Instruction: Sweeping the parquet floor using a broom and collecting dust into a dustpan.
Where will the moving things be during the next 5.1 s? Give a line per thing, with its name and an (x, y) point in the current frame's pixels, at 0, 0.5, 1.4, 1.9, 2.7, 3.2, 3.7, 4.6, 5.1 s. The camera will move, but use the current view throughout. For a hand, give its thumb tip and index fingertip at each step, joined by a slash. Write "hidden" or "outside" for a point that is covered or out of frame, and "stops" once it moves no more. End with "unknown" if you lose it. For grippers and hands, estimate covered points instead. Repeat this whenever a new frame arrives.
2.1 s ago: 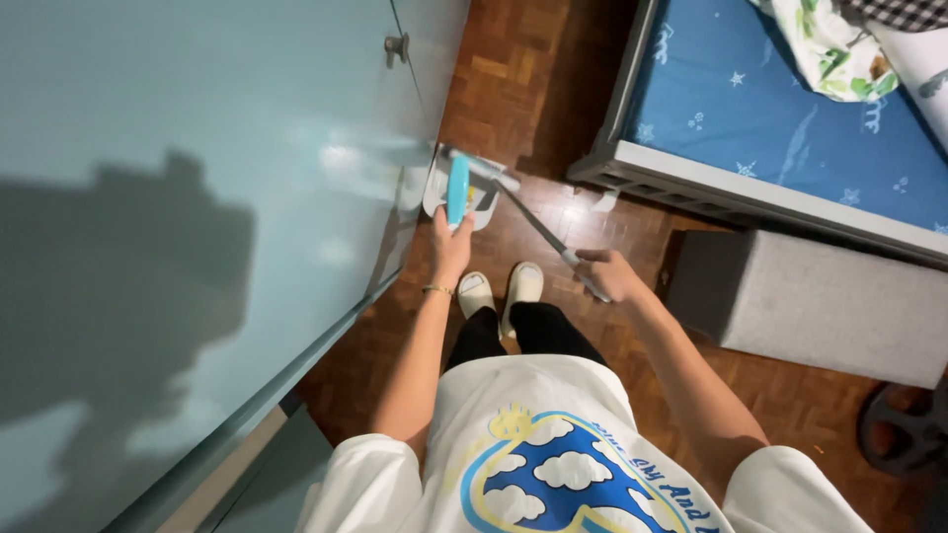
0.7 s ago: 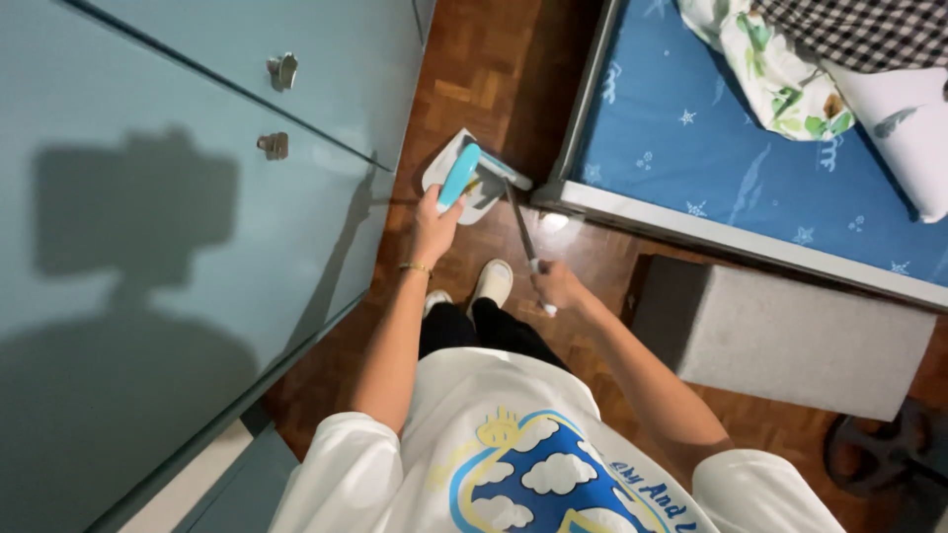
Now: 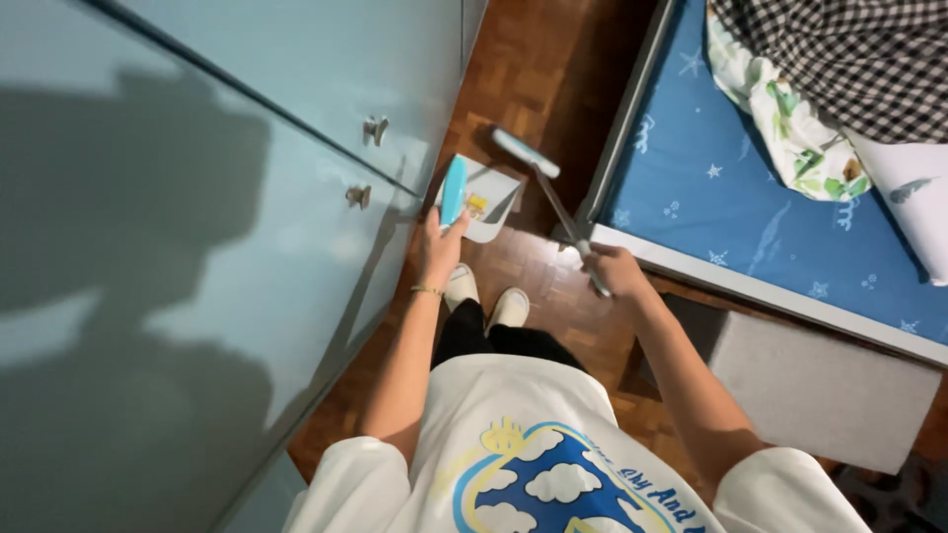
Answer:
long-handled broom with white and blue head: (551, 194) (595, 113) (565, 113) (556, 130) (548, 53) (542, 138) (587, 106) (660, 21) (606, 51)
white dustpan with turquoise handle: (472, 197) (478, 141) (487, 118) (484, 129) (477, 127) (485, 130) (507, 114) outside outside
left hand: (470, 211)/(446, 204) (478, 166)/(461, 166) (491, 147)/(471, 142) (489, 156)/(468, 151) (495, 156)/(462, 158) (490, 162)/(470, 158) (507, 136)/(491, 134) (587, 31)/(573, 19) outside
right hand: (584, 255)/(586, 245) (612, 167)/(608, 160) (576, 168)/(576, 168) (613, 162)/(608, 160) (572, 106)/(573, 111) (584, 193)/(578, 191) (653, 127)/(644, 127) (654, 84)/(644, 88) (594, 119)/(594, 121)

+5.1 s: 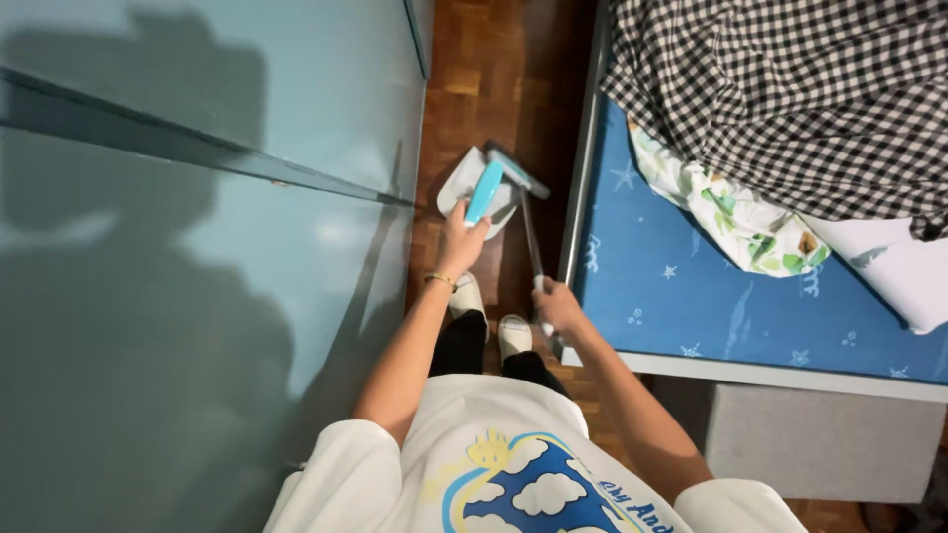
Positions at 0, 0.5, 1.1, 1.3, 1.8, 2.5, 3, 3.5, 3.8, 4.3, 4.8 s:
long-handled broom with white and blue head: (529, 225) (529, 217) (537, 111) (532, 75) (511, 52) (521, 79) (523, 13) (511, 91) (519, 91) (586, 52) (575, 93)
white dustpan with turquoise handle: (478, 192) (469, 190) (457, 130) (459, 107) (461, 74) (458, 68) (452, 50) (448, 63) (456, 63) (507, 55) (538, 53)
left hand: (489, 220)/(480, 210) (485, 212)/(474, 208) (462, 150)/(457, 160) (463, 121)/(461, 133) (474, 96)/(469, 109) (466, 90)/(461, 108) (463, 72)/(460, 87) (460, 80)/(455, 95) (465, 86)/(459, 99) (524, 67)/(514, 76) (562, 74)/(545, 74)
right hand: (530, 296)/(533, 287) (553, 267)/(550, 262) (563, 168)/(560, 165) (560, 127)/(561, 123) (537, 106)/(537, 111) (571, 111)/(564, 116) (554, 66)/(551, 64) (547, 142)/(551, 143) (569, 123)/(569, 127) (614, 110)/(607, 116) (580, 161)/(576, 168)

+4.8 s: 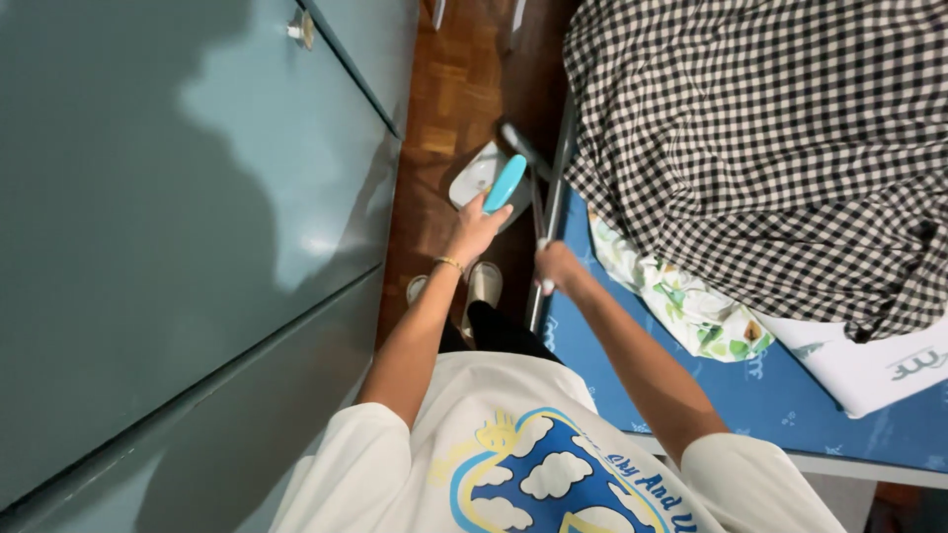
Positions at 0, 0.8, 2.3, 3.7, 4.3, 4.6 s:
long-handled broom with white and blue head: (536, 195) (527, 162) (516, 181) outside outside outside
white dustpan with turquoise handle: (493, 182) (451, 164) (454, 168) (450, 26) outside outside
white round stool: (480, 10) (480, 10) (480, 10) outside outside outside
left hand: (514, 207)/(501, 197) (464, 181)/(455, 181) (461, 199)/(455, 198) (466, 50)/(457, 58) (465, 28)/(455, 41) (460, 33)/(449, 43)
right hand: (537, 261)/(535, 264) (561, 210)/(554, 210) (543, 245)/(547, 231) (585, 98)/(590, 72) (539, 35)/(537, 10) (552, 33)/(553, 15)

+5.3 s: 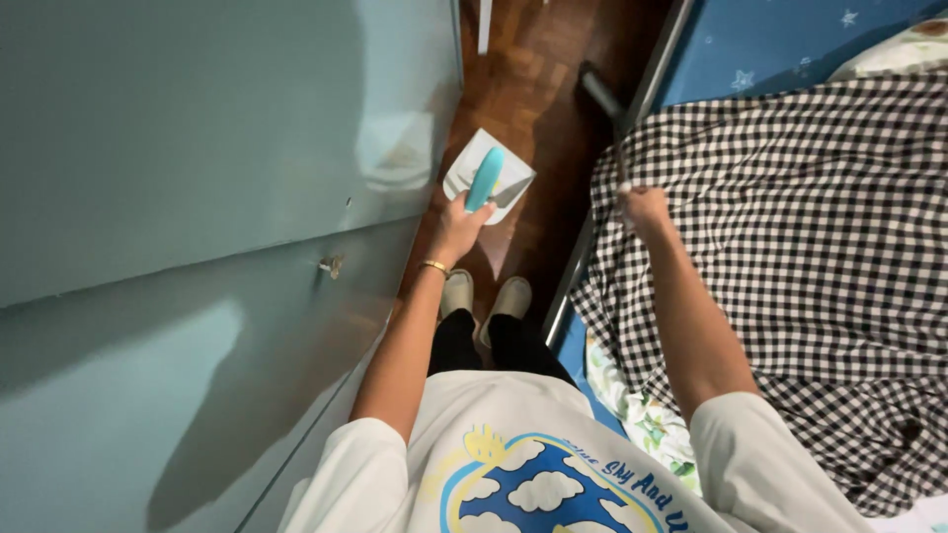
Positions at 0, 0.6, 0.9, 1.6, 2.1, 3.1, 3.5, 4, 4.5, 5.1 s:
long-handled broom with white and blue head: (618, 144) (528, 238) (535, 233) (603, 153) (650, 64) (631, 71) outside outside outside (621, 19)
white dustpan with turquoise handle: (487, 178) (485, 190) (480, 191) (497, 170) (540, 81) (550, 30) (551, 2) outside outside outside
left hand: (495, 205)/(484, 204) (495, 207)/(485, 204) (491, 210)/(483, 205) (495, 191)/(488, 189) (542, 109)/(529, 113) (550, 64)/(536, 66) (557, 36)/(543, 43) (569, 6)/(555, 19) (571, 7)/(558, 18) (571, 20)/(554, 27)
right hand: (616, 195)/(621, 196) (546, 288)/(546, 289) (568, 284)/(567, 277) (605, 212)/(605, 212) (630, 131)/(632, 138) (666, 138)/(666, 139) (669, 65)/(684, 54) outside outside (629, 92)/(631, 98)

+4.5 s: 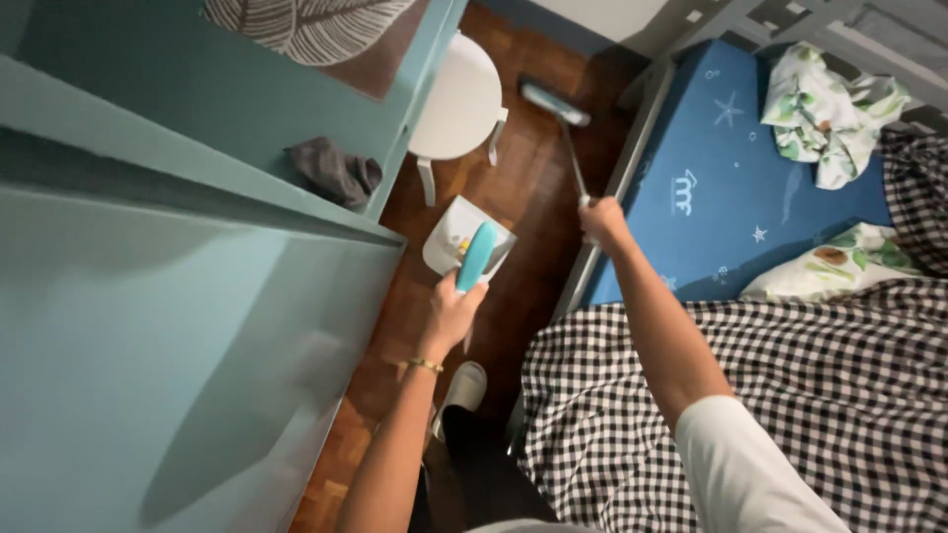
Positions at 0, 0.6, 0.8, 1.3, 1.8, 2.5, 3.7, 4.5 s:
long-handled broom with white and blue head: (572, 152) (549, 258) (540, 280) (511, 333) (492, 266) (480, 233) (502, 355) (422, 274)
white dustpan with turquoise handle: (470, 246) (473, 262) (473, 269) (447, 309) (431, 309) (435, 297) (428, 351) (411, 348)
left hand: (486, 284)/(477, 281) (488, 292)/(475, 283) (486, 298)/(475, 289) (460, 333)/(451, 327) (445, 344)/(435, 331) (451, 339)/(440, 325) (432, 382)/(423, 377) (415, 387)/(406, 385)
right hand: (582, 210)/(582, 214) (555, 333)/(560, 328) (548, 358)/(555, 351) (549, 400)/(556, 386) (514, 343)/(522, 329) (527, 308)/(532, 298) (553, 432)/(560, 410) (454, 330)/(447, 298)

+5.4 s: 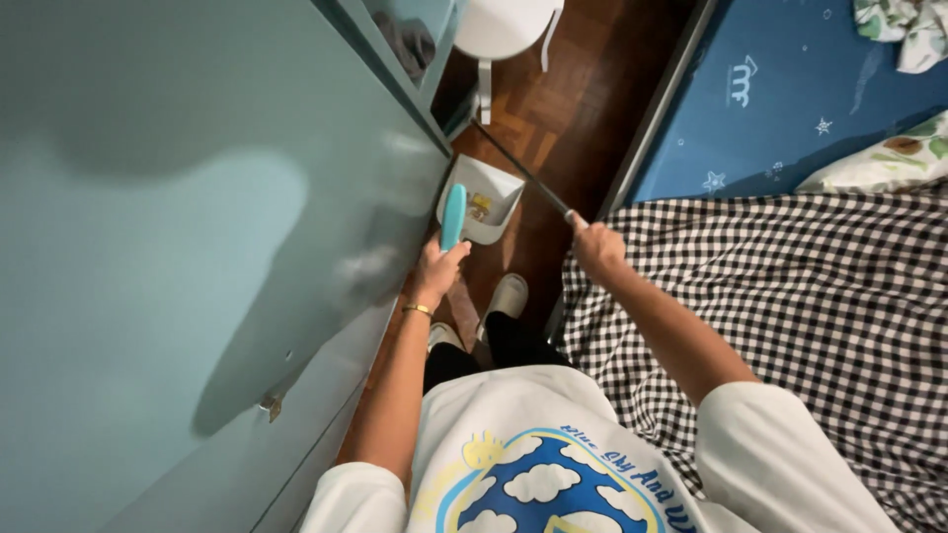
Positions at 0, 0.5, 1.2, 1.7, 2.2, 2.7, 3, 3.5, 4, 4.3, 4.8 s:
long-handled broom with white and blue head: (518, 166) (494, 177) (514, 205) (530, 244) (564, 212) (518, 268) (490, 316) (530, 342) (540, 360) (512, 387) (500, 422)
white dustpan with turquoise handle: (474, 203) (466, 212) (465, 235) (461, 250) (465, 256) (456, 270) (447, 288) (442, 355) (463, 378) (464, 394) (445, 420)
left hand: (465, 248)/(458, 248) (465, 247)/(458, 248) (467, 265)/(459, 263) (459, 282)/(449, 282) (459, 291)/(449, 291) (459, 299)/(454, 288) (449, 309)/(444, 296) (442, 380)/(442, 355) (459, 403)/(458, 385) (456, 413)/(454, 399) (445, 445)/(441, 426)
right hand: (587, 239)/(574, 213) (548, 265)/(541, 236) (579, 283)/(566, 257) (579, 322)/(582, 298) (587, 299)/(597, 279) (525, 343)/(537, 323) (502, 393)/(512, 368) (522, 410)/(530, 396) (522, 422)/(528, 411) (503, 458)/(508, 442) (512, 494)/(517, 472)

